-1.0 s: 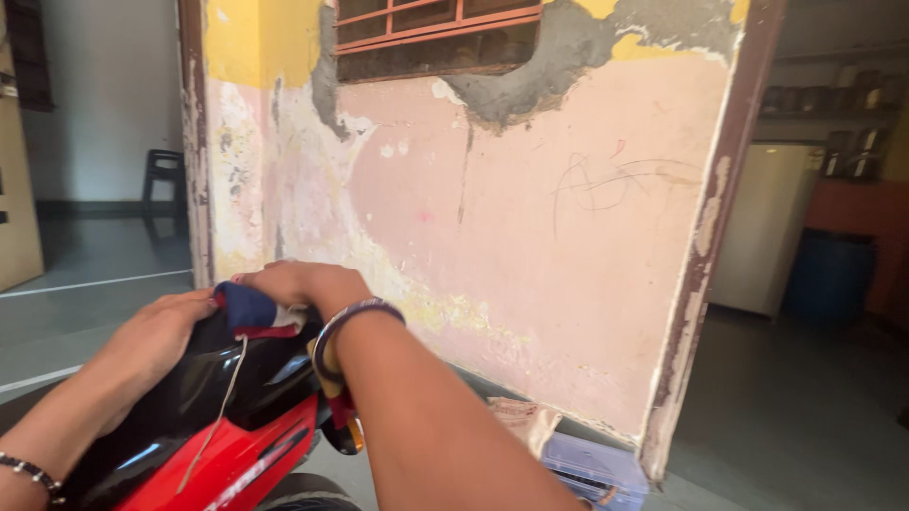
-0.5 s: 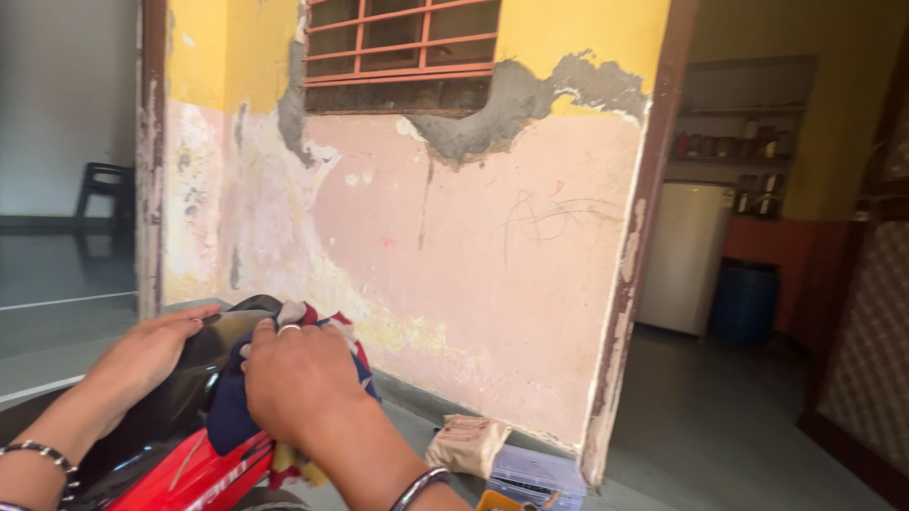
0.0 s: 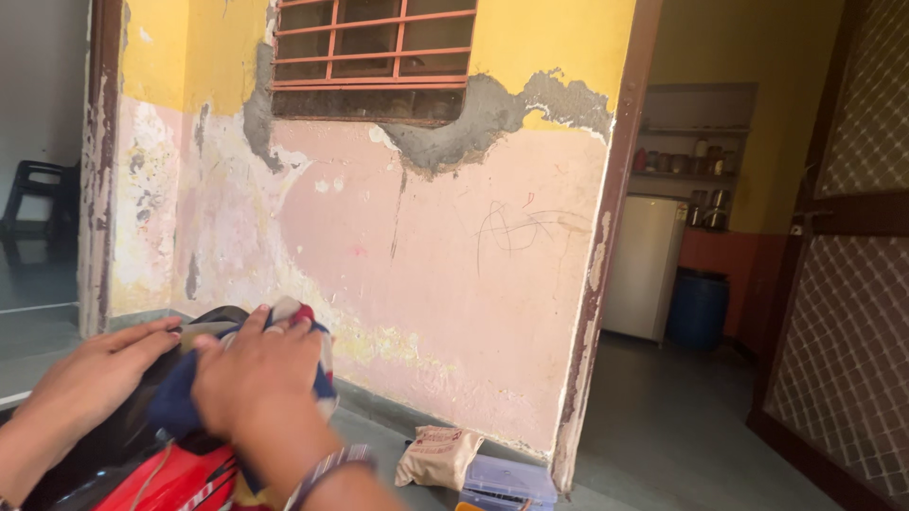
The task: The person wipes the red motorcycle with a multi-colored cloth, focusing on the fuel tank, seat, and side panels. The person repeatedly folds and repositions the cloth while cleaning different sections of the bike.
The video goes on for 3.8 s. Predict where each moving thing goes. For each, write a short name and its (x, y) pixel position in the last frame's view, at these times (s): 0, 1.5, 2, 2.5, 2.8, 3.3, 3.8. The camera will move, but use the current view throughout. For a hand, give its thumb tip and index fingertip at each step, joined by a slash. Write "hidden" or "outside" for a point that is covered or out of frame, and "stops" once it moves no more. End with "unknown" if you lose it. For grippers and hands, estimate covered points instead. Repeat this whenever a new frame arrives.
multi-colored striped cloth: (234, 380) (215, 408) (228, 393) (277, 402) (279, 424) (252, 380) (329, 401)
left hand: (163, 337)/(169, 335) (155, 351)/(170, 337) (165, 332)/(172, 336) (305, 309)/(286, 311) (342, 350)/(328, 318) (342, 415)/(332, 402) (379, 467)/(376, 458)
right hand: (208, 339)/(272, 308) (204, 314)/(205, 317) (226, 314)/(260, 299) (324, 324)/(306, 319) (343, 347)/(320, 342) (316, 416)/(323, 400) (398, 451)/(387, 459)

